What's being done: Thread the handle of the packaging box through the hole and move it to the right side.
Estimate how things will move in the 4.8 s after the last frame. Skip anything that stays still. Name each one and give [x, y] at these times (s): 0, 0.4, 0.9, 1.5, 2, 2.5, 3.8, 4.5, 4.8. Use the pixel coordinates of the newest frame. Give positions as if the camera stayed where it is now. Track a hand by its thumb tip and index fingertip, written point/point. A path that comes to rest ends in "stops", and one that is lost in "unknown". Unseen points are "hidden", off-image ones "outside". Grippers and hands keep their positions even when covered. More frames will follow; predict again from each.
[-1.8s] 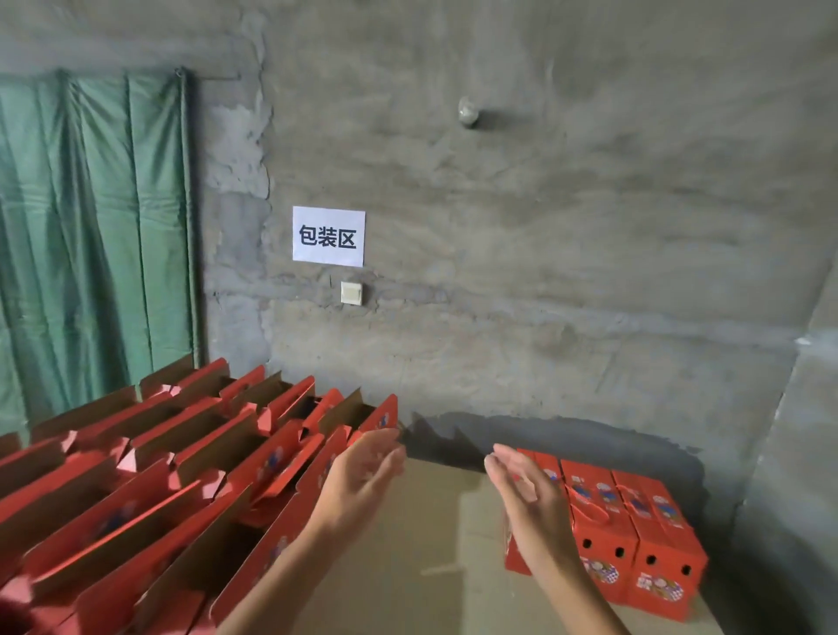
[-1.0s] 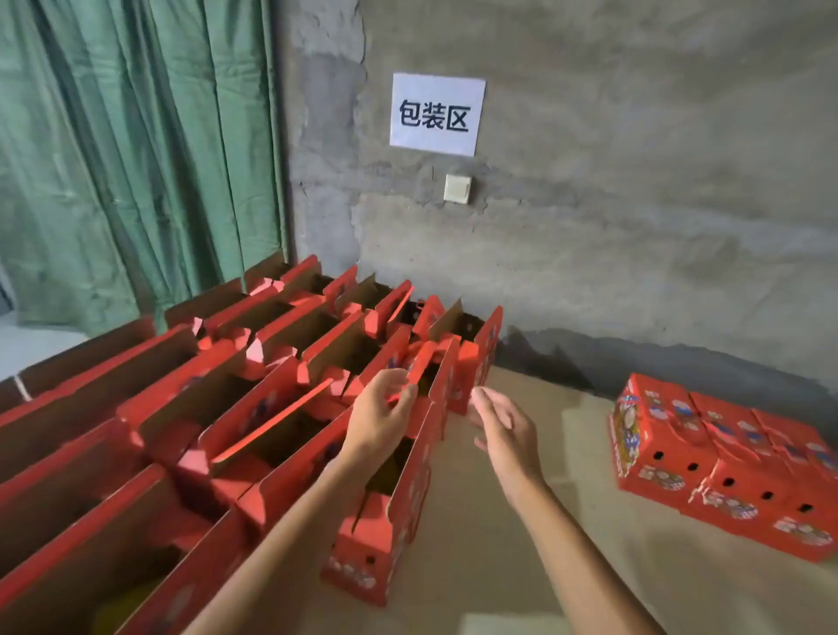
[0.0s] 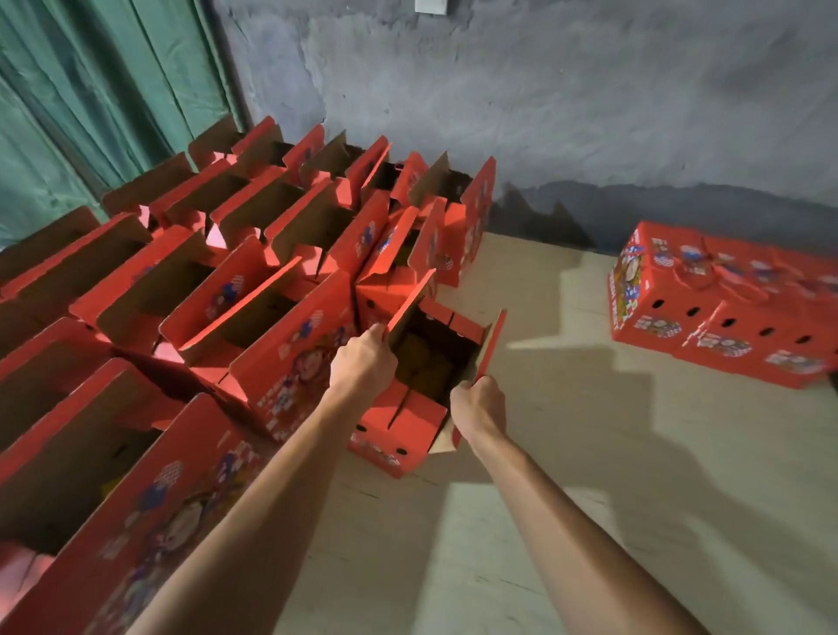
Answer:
red cardboard fruit box: [422, 386] [605, 481] [720, 541] [713, 538] [718, 542] [684, 526] [686, 558] [687, 542] [678, 537]
left hand: [379, 343]/[383, 346] [559, 426]/[556, 427] [662, 483]/[650, 493] [664, 472]/[671, 448] [663, 522]/[655, 460] [667, 484]/[628, 398] [665, 543]/[632, 484] [607, 479]/[586, 426] [578, 474]/[553, 426]
right hand: [470, 387]/[474, 391] [684, 479]/[682, 480] [812, 546]/[816, 538] [819, 542]/[827, 551] [805, 517]/[796, 491] [766, 542]/[785, 525] [748, 549]/[834, 518] outside/[825, 577] [827, 601]/[807, 586]

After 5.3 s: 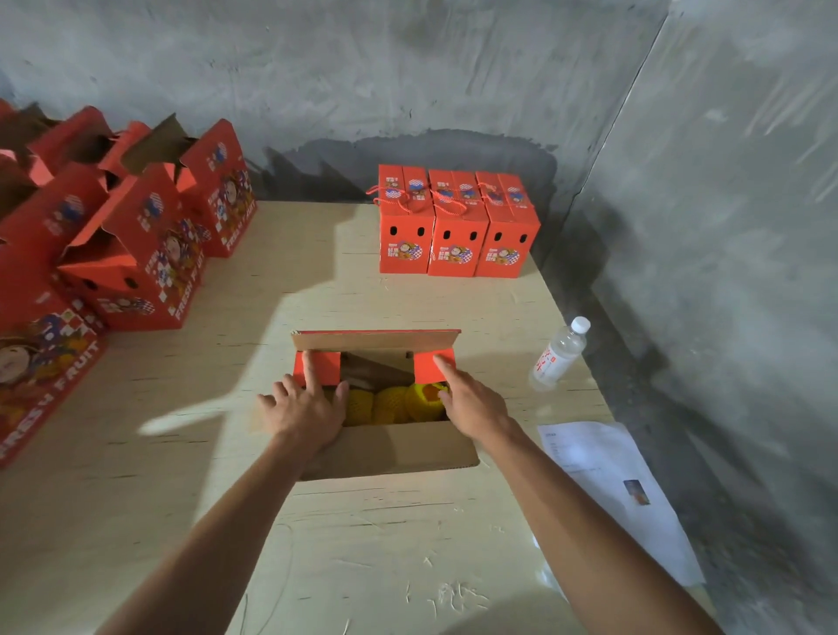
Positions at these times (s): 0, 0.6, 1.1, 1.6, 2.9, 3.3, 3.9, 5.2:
left hand: [343, 381]/[304, 352] [333, 379]/[310, 355] [348, 387]/[314, 356] [345, 382]/[323, 344] [335, 404]/[329, 389] [285, 413]/[308, 396] [321, 449]/[312, 402] [362, 373]/[358, 366]
right hand: [439, 391]/[439, 354] [424, 372]/[459, 329] [416, 391]/[431, 357] [420, 383]/[439, 355] [424, 387]/[424, 361] [452, 404]/[438, 383] [440, 440]/[440, 404] [411, 365]/[413, 359]

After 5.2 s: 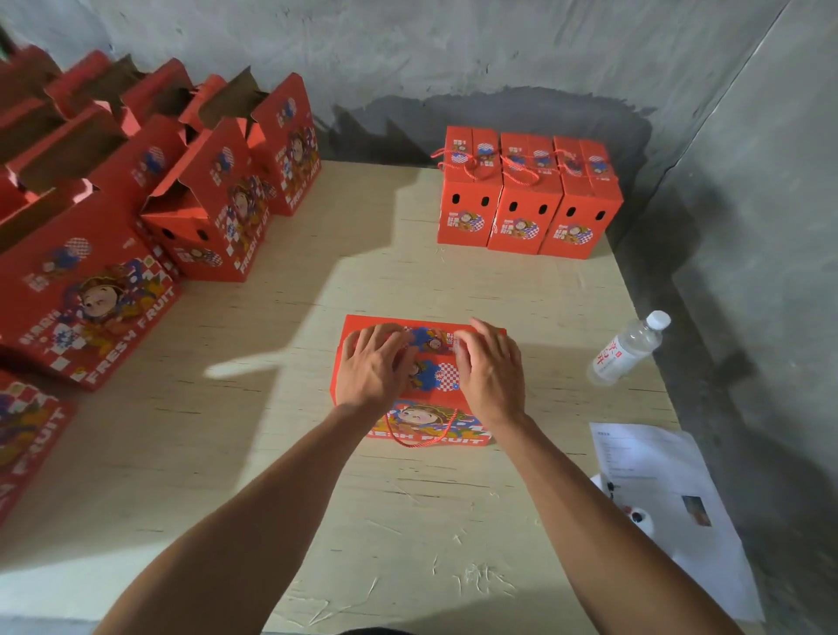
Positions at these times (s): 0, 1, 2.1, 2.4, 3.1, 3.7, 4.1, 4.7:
red cardboard fruit box: [427, 382] [415, 391] [362, 404] [369, 325] [398, 177] [415, 175] stops
left hand: [410, 347]/[407, 339] [415, 363]/[350, 343] [348, 242]/[338, 252] [367, 276]/[361, 285] [411, 183]/[411, 164] [441, 182]/[438, 167] [481, 190]/[485, 187] [476, 209]/[479, 215]
right hand: [461, 345]/[464, 338] [476, 352]/[487, 390] [353, 267]/[344, 287] [362, 191]/[352, 197] [401, 79]/[397, 87] [440, 128]/[439, 142] [495, 221]/[505, 231] [489, 258]/[489, 268]

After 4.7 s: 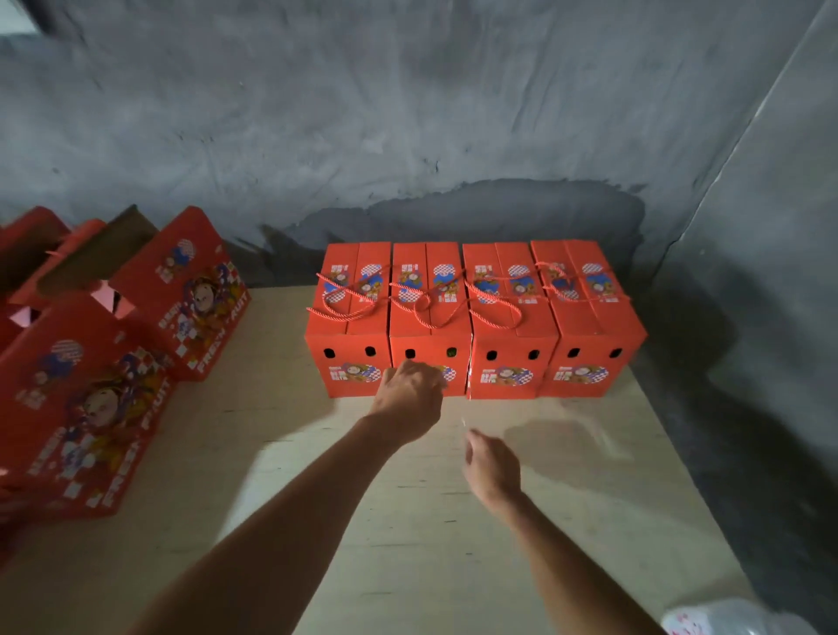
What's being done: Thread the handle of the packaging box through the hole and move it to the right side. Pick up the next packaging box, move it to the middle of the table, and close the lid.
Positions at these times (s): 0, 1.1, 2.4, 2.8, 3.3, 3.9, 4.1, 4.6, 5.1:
red cardboard fruit box: [79, 406] [79, 406] [79, 406] [79, 406] [92, 404] [119, 424] [167, 467] [355, 634] outside
left hand: [437, 384]/[444, 386] [428, 392]/[435, 386] outside outside outside outside outside outside outside
right hand: [469, 435]/[472, 446] [471, 343]/[478, 365] outside outside outside/[4, 410] [33, 464]/[39, 416] [74, 519]/[74, 465] outside outside

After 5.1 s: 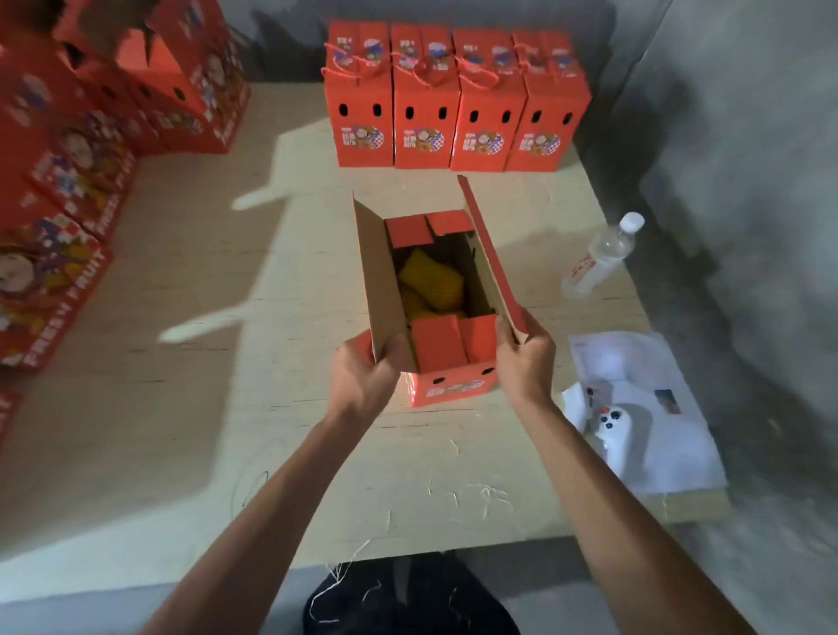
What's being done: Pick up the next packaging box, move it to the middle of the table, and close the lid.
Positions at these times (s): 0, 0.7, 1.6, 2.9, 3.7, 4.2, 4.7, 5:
red cardboard fruit box: [439, 299] [435, 303] [390, 311] [383, 318] [385, 312] [387, 331] stops
left hand: [394, 342]/[376, 364] [411, 266]/[398, 205] [337, 298]/[309, 251] [288, 313]/[299, 318] [294, 307]/[283, 274] [317, 310]/[274, 280] [338, 323]/[301, 309] [340, 321]/[303, 310]
right hand: [501, 319]/[497, 308] [476, 336]/[491, 362] [474, 292]/[472, 316] [432, 289]/[427, 310] [469, 293]/[459, 295] [467, 291]/[455, 267] [451, 311]/[434, 284] [480, 252]/[478, 275]

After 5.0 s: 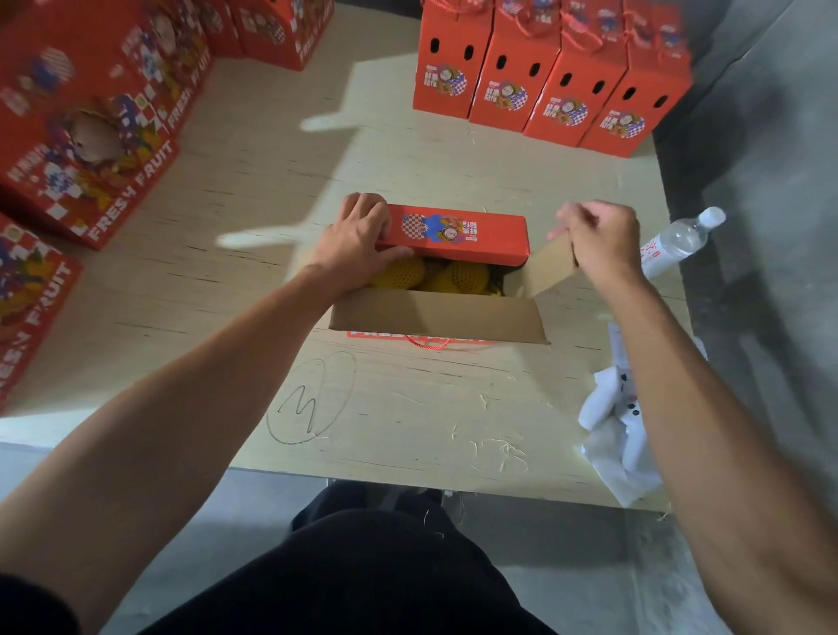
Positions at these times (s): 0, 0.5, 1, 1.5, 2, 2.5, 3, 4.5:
left hand: [412, 250]/[379, 231] [414, 251]/[362, 199] [352, 170]/[346, 222] [384, 258]/[385, 259] [390, 271]/[375, 244] [325, 279]/[363, 269] [393, 255]/[384, 219] [422, 234]/[415, 218]
right hand: [568, 208]/[558, 232] [511, 250]/[502, 227] [512, 251]/[502, 230] [511, 254]/[508, 238] [495, 281]/[511, 255] [550, 311]/[524, 272] [512, 261]/[533, 237] [503, 243]/[510, 228]

